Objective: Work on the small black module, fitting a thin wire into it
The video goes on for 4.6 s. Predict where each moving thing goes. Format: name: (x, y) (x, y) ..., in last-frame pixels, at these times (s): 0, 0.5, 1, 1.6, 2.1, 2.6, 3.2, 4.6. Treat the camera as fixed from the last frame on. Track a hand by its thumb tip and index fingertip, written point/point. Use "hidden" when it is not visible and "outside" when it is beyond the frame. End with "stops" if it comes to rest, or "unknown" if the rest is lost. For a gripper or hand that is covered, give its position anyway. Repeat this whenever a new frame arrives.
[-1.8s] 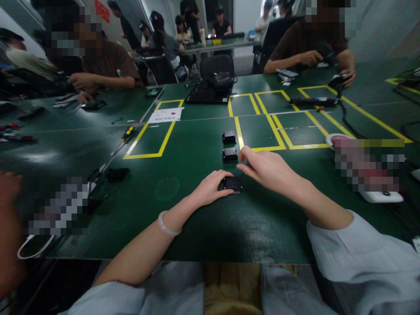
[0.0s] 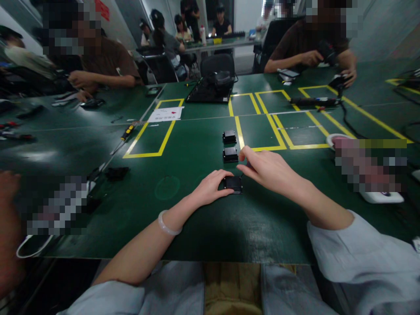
small screwdriver with dark red handle: (247, 163) (247, 163) (247, 163) (247, 163) (247, 163) (247, 163) (236, 164) (235, 164)
right hand: (241, 166)/(242, 160) (244, 167)/(241, 160) (244, 167)/(241, 160) (244, 166)/(240, 160) (245, 167)/(241, 160) (245, 164)/(242, 159) (232, 165)/(234, 164) (230, 165)/(233, 164)

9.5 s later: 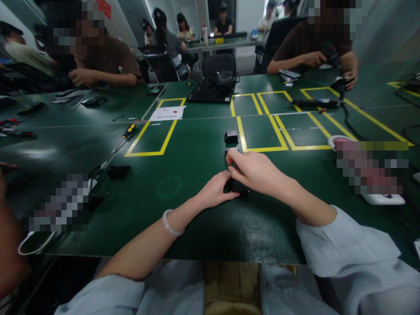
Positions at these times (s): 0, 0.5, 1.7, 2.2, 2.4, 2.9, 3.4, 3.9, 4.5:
small screwdriver with dark red handle: (234, 164) (233, 165) (232, 173) stops
right hand: (231, 167)/(230, 164) (230, 168)/(229, 166) (231, 175)/(228, 172) (229, 176)/(228, 173) (229, 174)/(229, 173) (230, 175)/(227, 173) (227, 175)/(227, 173) (227, 174)/(229, 174) (228, 173)/(227, 171)

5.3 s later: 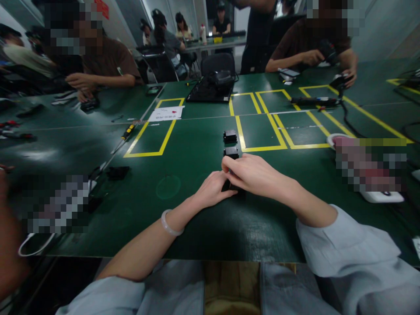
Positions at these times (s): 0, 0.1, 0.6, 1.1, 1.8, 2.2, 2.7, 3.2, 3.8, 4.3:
small screwdriver with dark red handle: (230, 171) (230, 171) (230, 172) (230, 171) (230, 171) (230, 171) (233, 167) (235, 165) (236, 164) (240, 160)
left hand: (238, 192)/(235, 183) (238, 192)/(235, 184) (237, 192)/(234, 182) (239, 192)/(235, 183) (238, 192)/(235, 183) (238, 192)/(235, 183) (238, 192)/(235, 176) (237, 192)/(235, 177) (236, 192)/(235, 175) (234, 188)/(234, 173)
right hand: (229, 173)/(227, 172) (230, 174)/(226, 172) (226, 174)/(228, 173) (227, 174)/(224, 171) (229, 172)/(226, 171) (228, 171)/(226, 170) (228, 167)/(229, 167) (230, 166)/(230, 166) (229, 165)/(231, 165) (229, 163)/(232, 161)

